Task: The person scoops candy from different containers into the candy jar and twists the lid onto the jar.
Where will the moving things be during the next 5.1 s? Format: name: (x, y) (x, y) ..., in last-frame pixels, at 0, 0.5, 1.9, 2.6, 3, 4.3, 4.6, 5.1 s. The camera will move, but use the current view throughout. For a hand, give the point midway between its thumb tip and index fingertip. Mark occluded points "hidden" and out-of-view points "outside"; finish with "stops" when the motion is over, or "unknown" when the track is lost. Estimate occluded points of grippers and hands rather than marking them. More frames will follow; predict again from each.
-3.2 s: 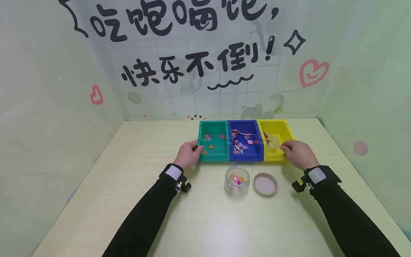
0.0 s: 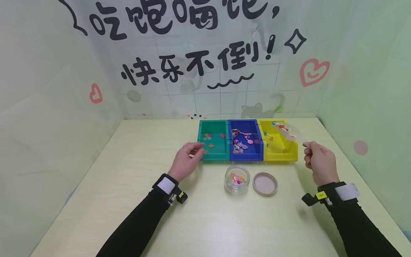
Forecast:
translucent plastic scoop: (289, 132) (289, 131) (278, 137) (267, 156) (264, 164) (260, 166) (258, 165) (253, 159)
bunch of colorful ball lollipops: (281, 127) (280, 126) (267, 134) (257, 158) (253, 167) (237, 180) stops
left hand: (202, 147) (213, 155) (231, 175) (231, 175) (231, 175) (231, 176) (231, 175) (225, 165)
right hand: (300, 142) (301, 139) (296, 141) (284, 154) (279, 156) (276, 159) (275, 159) (272, 155)

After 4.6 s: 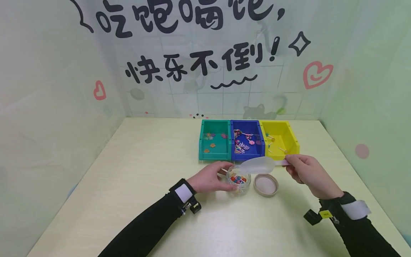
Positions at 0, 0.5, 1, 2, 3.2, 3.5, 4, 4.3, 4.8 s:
translucent plastic scoop: (260, 166) (255, 159) (250, 149) (232, 143) (218, 147) (214, 143) (216, 137) (211, 138) (210, 140)
left hand: (232, 175) (226, 164) (211, 142) (199, 136) stops
right hand: (277, 160) (274, 156) (269, 150) (248, 145) (221, 149) (216, 147) (217, 146) (214, 145) (212, 147)

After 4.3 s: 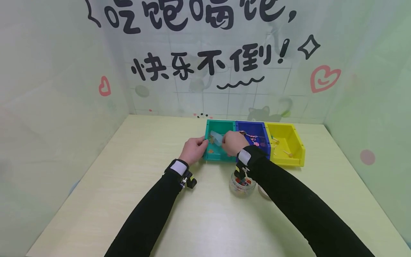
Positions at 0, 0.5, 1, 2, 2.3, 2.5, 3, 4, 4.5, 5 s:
translucent plastic scoop: (217, 138) (215, 140) (216, 141) (224, 139) (228, 136) (230, 133) (238, 130) (263, 138) (273, 144) (277, 153)
left hand: (205, 137) (205, 137) (205, 138) (205, 138) (204, 138) (202, 136) (202, 137) (222, 155) (234, 171) (239, 177)
right hand: (219, 145) (218, 147) (222, 150) (237, 147) (241, 144) (244, 143) (254, 139) (283, 143) (293, 148) (298, 153)

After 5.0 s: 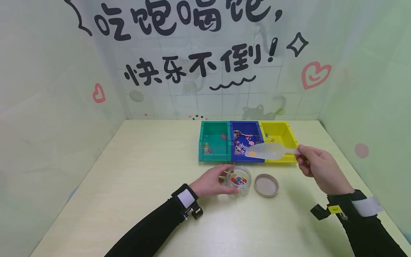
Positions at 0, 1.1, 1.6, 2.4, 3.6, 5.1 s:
translucent plastic scoop: (268, 151) (262, 167) (262, 166) (262, 149) (265, 131) (250, 147)
left hand: (233, 176) (233, 177) (230, 171) (216, 148) (199, 137) (201, 140)
right hand: (289, 150) (281, 158) (281, 158) (283, 146) (287, 131) (262, 141)

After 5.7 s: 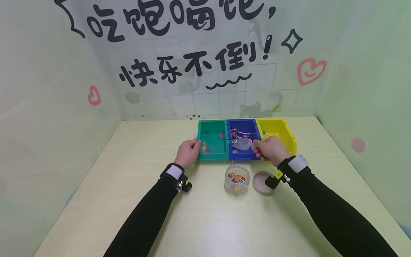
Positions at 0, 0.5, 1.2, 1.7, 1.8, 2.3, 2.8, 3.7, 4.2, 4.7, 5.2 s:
translucent plastic scoop: (243, 143) (240, 141) (243, 141) (245, 133) (245, 134) (247, 134) (243, 137) (238, 137) stops

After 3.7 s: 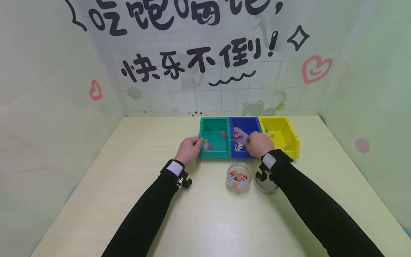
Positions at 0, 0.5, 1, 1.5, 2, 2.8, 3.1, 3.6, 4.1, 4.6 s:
translucent plastic scoop: (241, 136) (243, 136) (242, 136) (241, 136) (243, 133) (250, 130) (253, 129) (259, 126) (264, 127) (269, 133)
bunch of pink swirl lollipops: (236, 133) (237, 133) (238, 133) (238, 133) (239, 130) (245, 129) (248, 127) (253, 123) (255, 122) (258, 129)
left hand: (201, 139) (201, 139) (202, 141) (202, 139) (201, 140) (201, 139) (196, 136) (193, 134) (198, 139) (209, 149)
right hand: (244, 143) (247, 140) (246, 142) (244, 142) (247, 140) (255, 140) (259, 137) (268, 134) (275, 134) (283, 141)

